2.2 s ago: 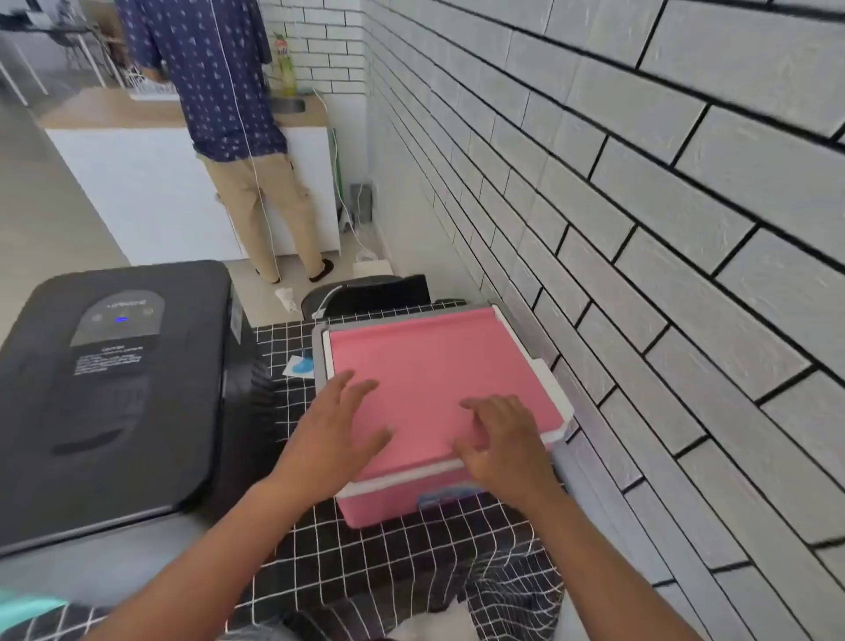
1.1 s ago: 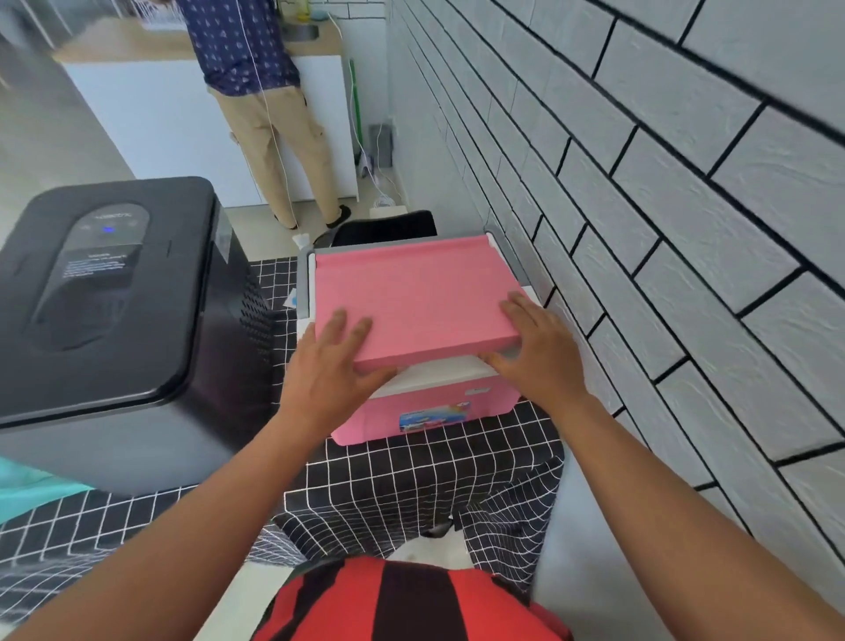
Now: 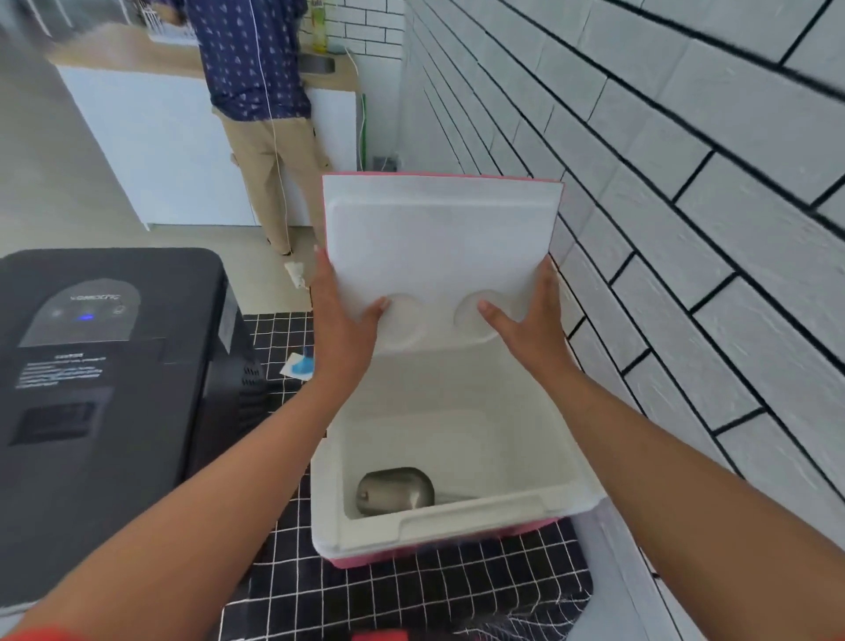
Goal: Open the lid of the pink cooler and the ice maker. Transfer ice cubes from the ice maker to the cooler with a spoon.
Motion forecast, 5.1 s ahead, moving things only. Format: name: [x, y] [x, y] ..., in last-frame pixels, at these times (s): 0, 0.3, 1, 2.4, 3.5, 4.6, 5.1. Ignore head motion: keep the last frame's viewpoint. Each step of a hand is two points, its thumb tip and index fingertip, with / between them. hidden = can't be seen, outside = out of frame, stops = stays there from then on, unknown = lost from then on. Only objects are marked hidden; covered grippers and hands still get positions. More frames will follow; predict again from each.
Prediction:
pink cooler lid with white underside: [438, 262] [423, 270] [418, 294] [425, 295] stops
black ice maker lid with window: [79, 449] [79, 449] [79, 449] outside [73, 249] [83, 269] [83, 269]
left hand: [384, 300]/[320, 252] [368, 294]/[323, 264] [363, 307]/[342, 285] outside outside [350, 446]/[319, 394] [341, 442]/[319, 390]
right hand: [481, 302]/[545, 256] [458, 315]/[505, 268] [453, 341]/[475, 314] [7, 461]/[85, 367] [124, 326]/[180, 251] [448, 438]/[442, 394] [438, 484]/[438, 469]

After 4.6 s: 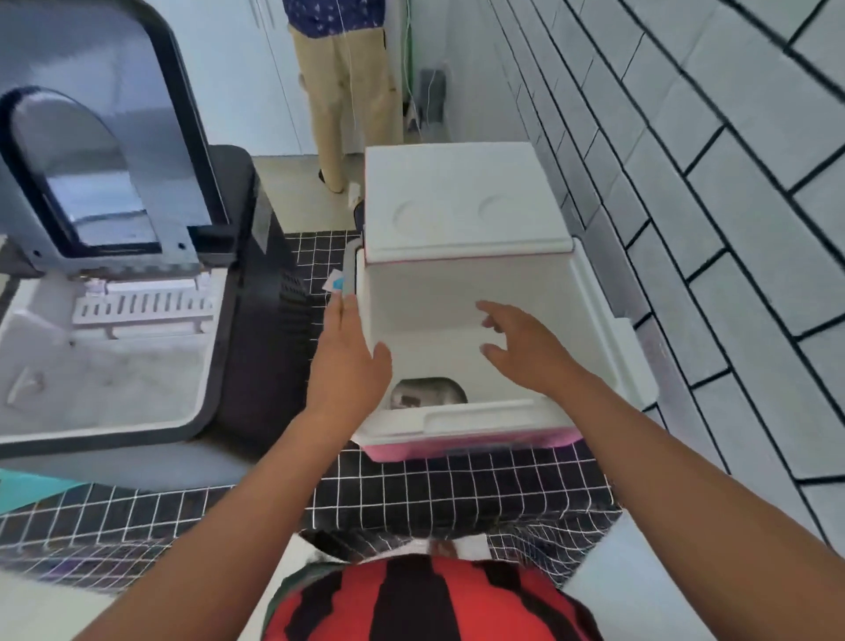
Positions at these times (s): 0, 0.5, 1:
right hand: [482, 346]/[478, 303] [472, 394]/[473, 381] [474, 409]/[480, 400]

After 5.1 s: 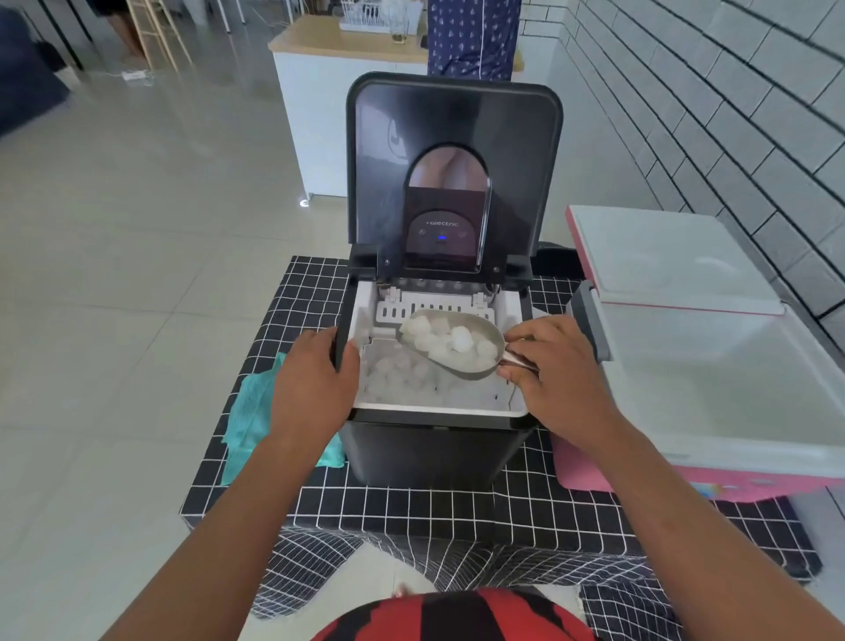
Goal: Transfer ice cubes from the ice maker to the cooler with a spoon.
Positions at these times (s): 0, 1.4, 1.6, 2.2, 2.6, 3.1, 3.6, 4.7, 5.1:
metal ice scoop: [459, 344] [728, 397] [724, 389] [622, 298] [494, 359] [451, 374] [434, 375] [466, 339] [542, 328]
left hand: [349, 341]/[342, 363] [621, 369]/[599, 321] [621, 368]/[599, 323] [472, 320]/[455, 282] [347, 357]/[342, 315] [349, 351]/[343, 309] [350, 351]/[344, 310] [349, 353]/[344, 314] [433, 333]/[434, 299]
right hand: [499, 364]/[500, 349] [781, 422]/[778, 422] [777, 414]/[769, 415] [670, 323]/[675, 315] [539, 325]/[538, 336] [488, 364]/[491, 363] [462, 378]/[467, 369] [506, 365]/[509, 355] [581, 367]/[587, 366]

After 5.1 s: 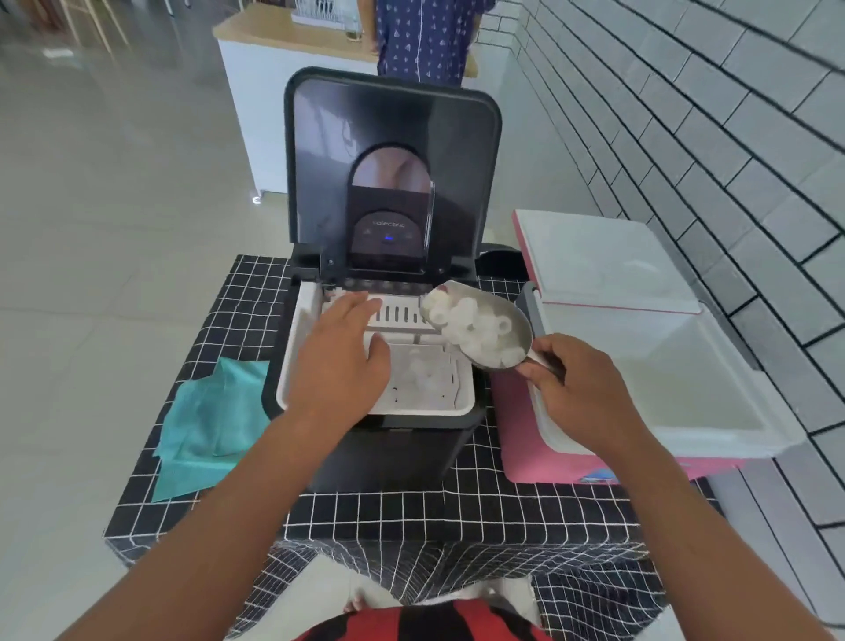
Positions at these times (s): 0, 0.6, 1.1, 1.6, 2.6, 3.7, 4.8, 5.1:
metal ice scoop: [483, 328] [668, 368] [655, 388] [653, 366] [427, 361] [398, 376] [348, 381] [361, 375]
left hand: [376, 334]/[377, 300] [573, 358]/[560, 328] [558, 365]/[543, 320] [560, 368]/[543, 321] [292, 356]/[283, 301] [291, 354]/[285, 302] [290, 347]/[283, 303] [288, 342]/[286, 304]
right hand: [520, 364]/[525, 363] [703, 402]/[714, 405] [689, 404]/[689, 405] [692, 391]/[695, 406] [443, 313]/[446, 329] [437, 356]/[443, 357] [395, 378]/[393, 378] [412, 390]/[422, 393]

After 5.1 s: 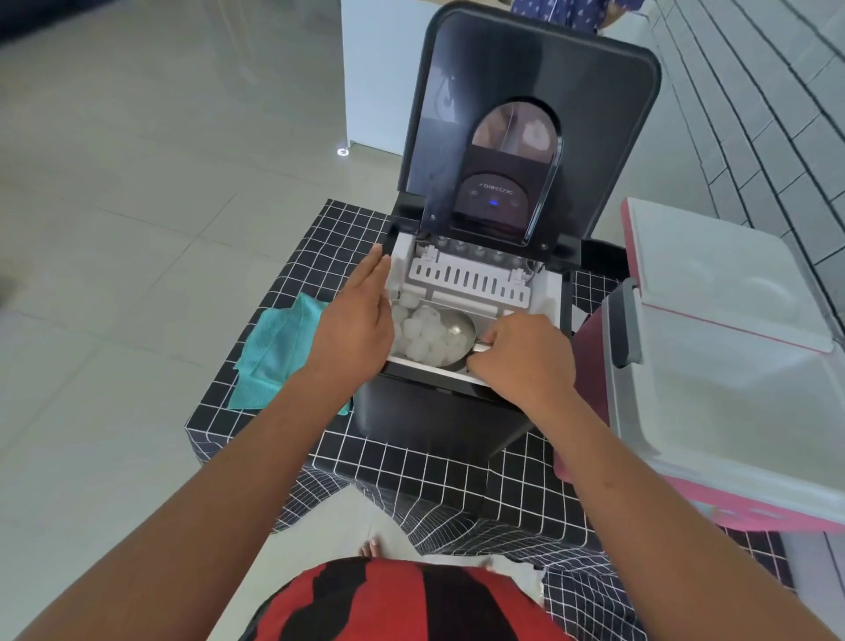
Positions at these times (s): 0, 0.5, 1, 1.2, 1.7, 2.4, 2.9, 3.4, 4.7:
metal ice scoop: [442, 337] [457, 324] [525, 306] [597, 309] [762, 399] [766, 420] [735, 322] [522, 314] [453, 346]
left hand: [380, 289]/[383, 252] [378, 290]/[384, 254] [408, 292]/[406, 250] [492, 287]/[499, 252] [674, 348]/[670, 310] [645, 374]/[652, 329] [606, 302]/[609, 272] [381, 299]/[390, 250] [383, 295]/[389, 250]
right hand: [490, 364]/[501, 369] [500, 352]/[497, 342] [563, 339]/[563, 328] [631, 348]/[639, 346] [804, 441]/[818, 459] [812, 462]/[809, 464] [779, 361]/[781, 365] [589, 304]/[580, 312] [490, 350]/[499, 346]

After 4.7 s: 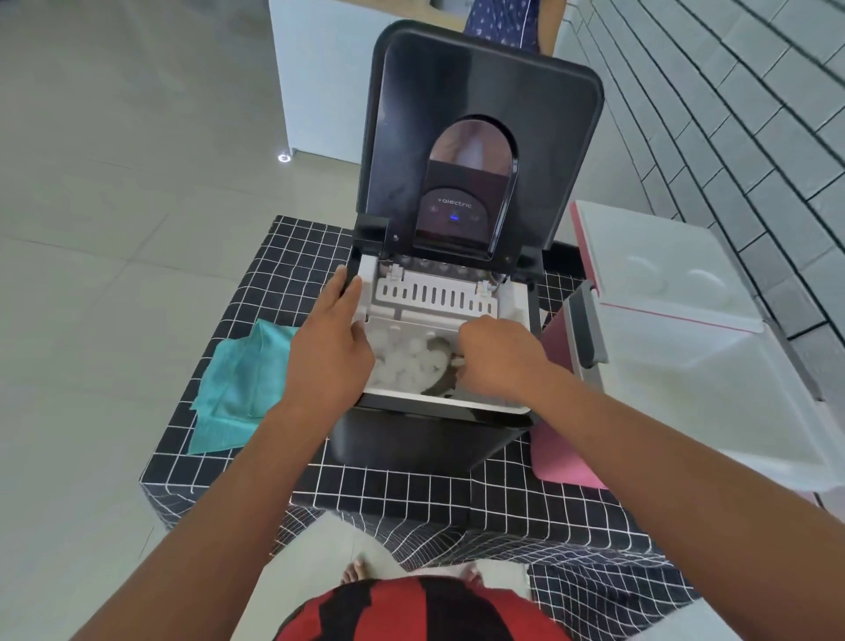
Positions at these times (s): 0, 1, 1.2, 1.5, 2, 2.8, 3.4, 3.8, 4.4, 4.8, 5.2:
metal ice scoop: [429, 366] [424, 350] [435, 341] [458, 335] [585, 338] [705, 412] [716, 361] [604, 313] [481, 376] [419, 371] [420, 372]
left hand: [353, 321]/[355, 274] [350, 321]/[358, 276] [347, 322]/[353, 278] [349, 320]/[356, 277] [456, 338]/[453, 297] [614, 384]/[613, 331] [622, 349]/[617, 310] [418, 335]/[407, 298] [350, 328]/[345, 275] stops
right hand: [467, 367]/[475, 362] [463, 363]/[462, 347] [477, 361]/[483, 354] [501, 361]/[503, 347] [624, 375]/[629, 364] [743, 433]/[742, 432] [749, 399]/[746, 400] [668, 339]/[665, 343] [489, 345]/[491, 345] [460, 374]/[461, 371] [451, 371]/[463, 365]

